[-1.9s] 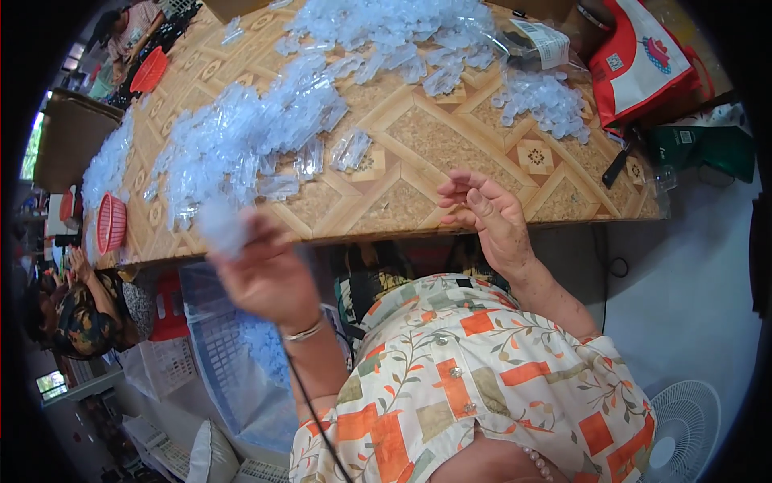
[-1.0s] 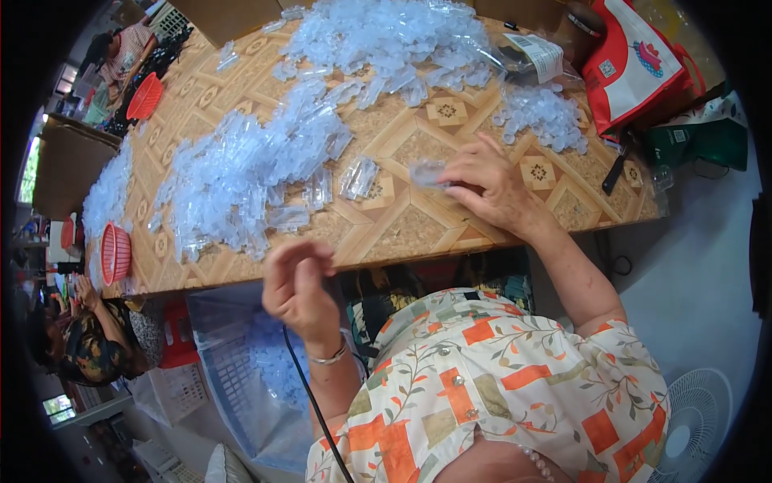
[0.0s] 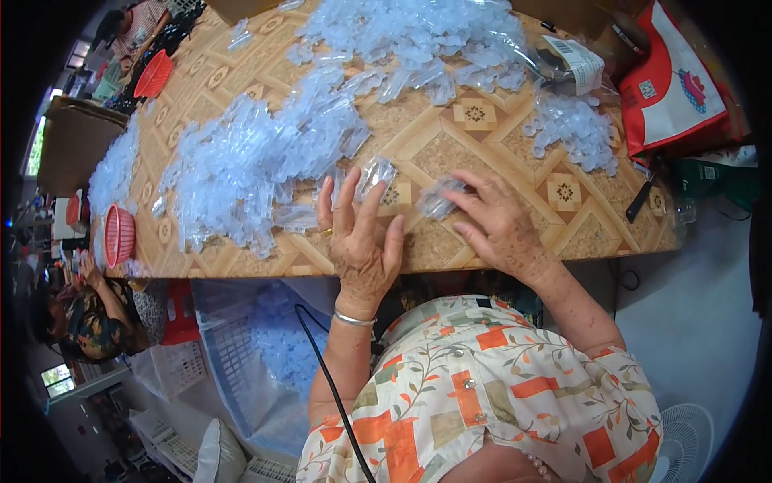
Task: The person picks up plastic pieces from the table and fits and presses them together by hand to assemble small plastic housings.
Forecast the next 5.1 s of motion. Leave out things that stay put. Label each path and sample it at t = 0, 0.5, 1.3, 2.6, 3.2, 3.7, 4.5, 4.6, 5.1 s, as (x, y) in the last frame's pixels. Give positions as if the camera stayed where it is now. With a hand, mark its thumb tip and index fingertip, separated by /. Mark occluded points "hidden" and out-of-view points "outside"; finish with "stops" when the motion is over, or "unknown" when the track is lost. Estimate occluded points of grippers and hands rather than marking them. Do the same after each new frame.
clear plastic housing half: (439, 199) (396, 194) stops
clear plastic housing half: hidden hidden (468, 180) (475, 197) (444, 212) (386, 182) (378, 190) stops
clear plastic housing half with hole: hidden hidden hidden hidden hidden hidden (470, 153) (471, 179) (474, 204)
clear plastic housing half: hidden hidden hidden hidden hidden hidden hidden (472, 170) (481, 196)
clear plastic housing half: hidden hidden hidden hidden hidden hidden (488, 133) (490, 141) (496, 150)
left hand: (394, 217)/(386, 185) (406, 220)/(390, 183) (397, 215)/(376, 178) (391, 212)/(372, 180) (393, 209)/(371, 178) (394, 210)/(362, 177) stops
right hand: (460, 227)/(450, 192) (447, 141)/(434, 114) (480, 203)/(490, 166) (495, 209)/(494, 177) (459, 227)/(448, 193) (400, 186)/(379, 146) (495, 170)/(489, 161) (501, 195)/(494, 187) (498, 220)/(497, 190)

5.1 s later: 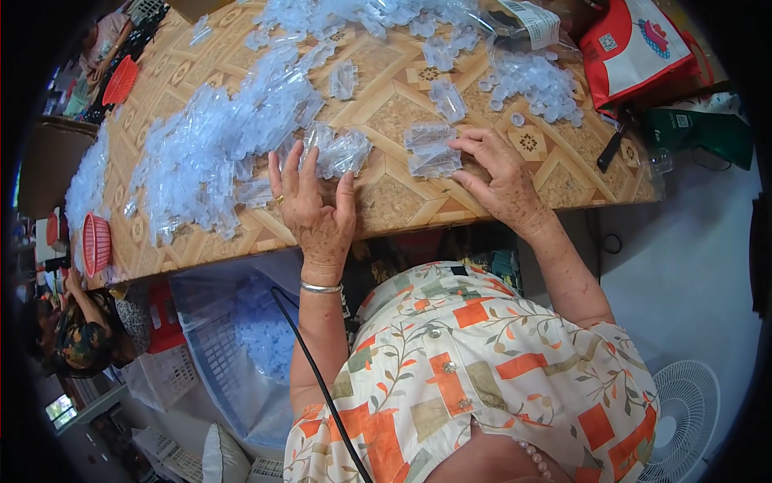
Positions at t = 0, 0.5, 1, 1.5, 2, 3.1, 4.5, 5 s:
clear plastic housing half: (334, 156) (334, 156) (328, 159) (334, 191) (363, 186) (404, 197) (412, 207) (407, 198)
clear plastic housing half with hole: (434, 162) (439, 163) (409, 182) (430, 184) (444, 166) (422, 197) (422, 203) (427, 196)
clear plastic housing half: (428, 136) (421, 122) stops
left hand: (344, 176)/(318, 148) (349, 177)/(334, 149) (335, 174)/(326, 164) (344, 187)/(336, 175) (379, 198)/(363, 174) (402, 193)/(395, 177) (403, 213)/(408, 172) (396, 211)/(397, 162)
right hand: (461, 176)/(456, 145) (461, 183)/(462, 160) (430, 206)/(418, 183) (448, 174)/(442, 179) (461, 153)/(456, 151) (411, 241)/(408, 173) (423, 229)/(411, 160) (422, 236)/(417, 157)

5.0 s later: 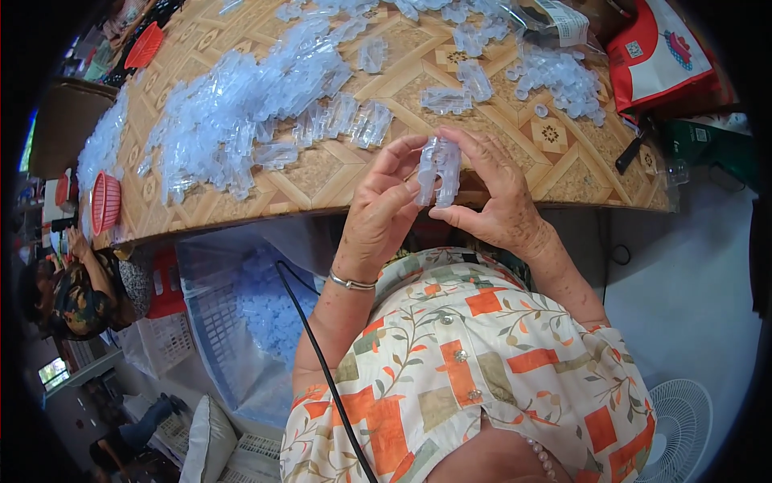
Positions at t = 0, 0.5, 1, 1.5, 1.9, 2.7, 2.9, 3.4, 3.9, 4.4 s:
clear plastic housing half: (427, 171) (435, 171) (440, 173) (445, 169) (453, 171) (448, 184) (449, 182) (441, 177) (453, 187) (438, 171)
clear plastic housing half with hole: (448, 171) (444, 171) (443, 173) (445, 169) (453, 171) (448, 184) (449, 182) (441, 177) (453, 187) (438, 171)
left hand: (416, 183)/(420, 137) (424, 184)/(428, 130) (434, 189)/(429, 129) (435, 189)/(427, 135) (467, 204)/(442, 144) (438, 200)/(444, 171) (440, 198)/(443, 169) (432, 187)/(434, 170) (453, 200)/(444, 177) (444, 187)/(431, 157)
right hand: (438, 212)/(441, 132) (433, 213)/(447, 128) (434, 215)/(445, 130) (431, 209)/(451, 127) (430, 199)/(464, 128) (462, 195)/(455, 149) (465, 186)/(454, 156) (455, 179)/(448, 160) (458, 194)/(458, 165) (536, 121)/(546, 98)

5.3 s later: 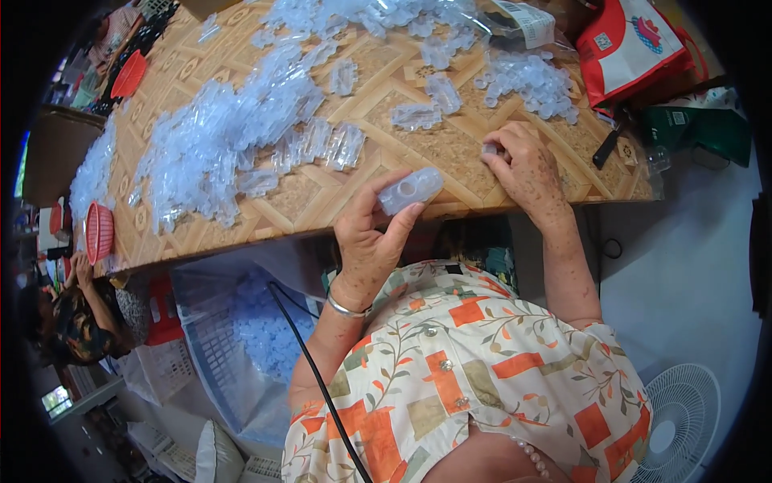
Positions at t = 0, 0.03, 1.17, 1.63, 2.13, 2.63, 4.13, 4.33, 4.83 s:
clear plastic housing half: (410, 191) (412, 192) (422, 205) (423, 202) (425, 187) (434, 210) hidden hidden hidden
clear plastic housing half with hole: (410, 191) (412, 192) (422, 205) (423, 202) (425, 187) (434, 210) hidden hidden hidden
clear plastic housing half: (416, 116) (416, 116) (416, 116) (416, 116) (416, 116) (416, 116) (414, 117) (413, 128) (412, 147)
left hand: (415, 208)/(399, 177) (417, 208)/(402, 176) (427, 214)/(416, 189) (424, 209)/(424, 189) (425, 214)/(419, 174) (421, 233)/(421, 196) (149, 393)/(134, 335) (172, 296)/(179, 253) (426, 197)/(414, 159)
right hand: (484, 156)/(488, 143) (482, 157)/(485, 144) (428, 213)/(424, 195) (426, 215)/(421, 197) (433, 207)/(424, 158) (429, 231)/(425, 186) (440, 154)/(432, 121) (432, 176)/(421, 146) (453, 160)/(447, 131)

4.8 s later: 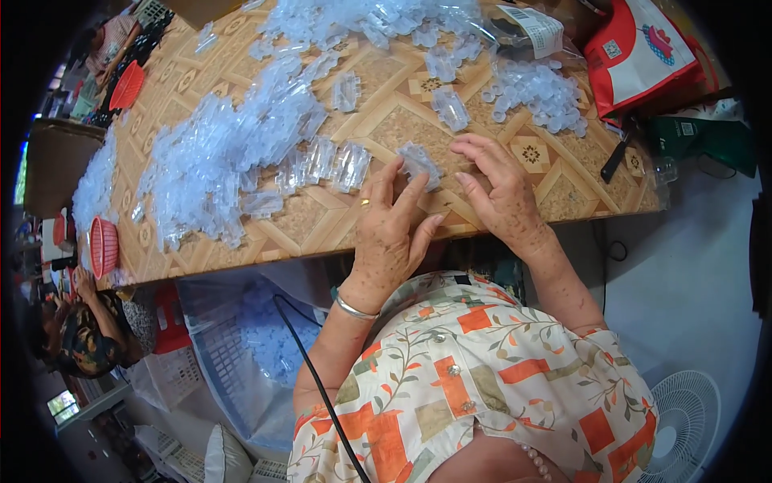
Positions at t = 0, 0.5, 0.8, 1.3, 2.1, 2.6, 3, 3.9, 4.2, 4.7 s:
clear plastic housing half: (419, 165) (412, 177) (409, 181) (401, 177) (394, 182) (392, 180) (392, 179) (352, 163) (344, 165) (339, 172)
clear plastic housing half: (450, 109) (450, 109) (447, 100) (428, 105) (424, 107) (444, 157) (446, 155) (404, 149) (369, 131) (358, 129)
left hand: (434, 217)/(422, 178) (391, 208)/(410, 176) (388, 207)/(402, 171) (381, 195)/(379, 158) (394, 210)/(389, 182) (392, 206)/(387, 183) (389, 204)/(384, 181) (351, 188)/(346, 172) (354, 191)/(347, 174) (347, 198)/(338, 188)
right hand: (461, 178)/(454, 148) (459, 167)/(455, 137) (461, 154)/(460, 120) (453, 160)/(447, 127) (426, 180)/(410, 147) (451, 190)/(442, 155) (464, 173)/(464, 133) (427, 155)/(415, 136) (396, 128)/(382, 112) (374, 118)/(357, 100)

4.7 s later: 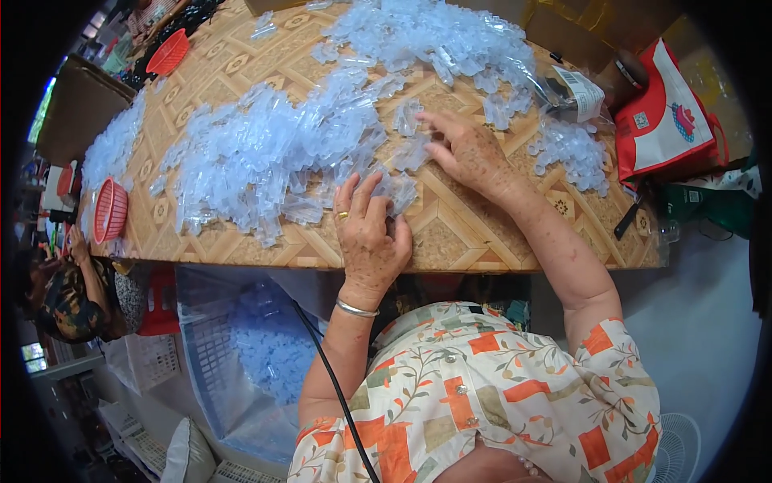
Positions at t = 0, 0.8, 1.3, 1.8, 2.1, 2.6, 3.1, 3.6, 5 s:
clear plastic housing half: (409, 117) (485, 196) (481, 199) (466, 187) (449, 183) (464, 181) hidden hidden hidden
clear plastic housing half: hidden (501, 112) (501, 112) (501, 112) (501, 112) (501, 112) (501, 112) (487, 180) (472, 196)
right hand: (432, 148)/(418, 126) (492, 218)/(501, 196) (485, 215)/(490, 172) (483, 215)/(490, 177) (477, 207)/(480, 169) (475, 201)/(477, 165) (434, 158)/(427, 117) (501, 216)/(496, 184) (488, 228)/(491, 198)

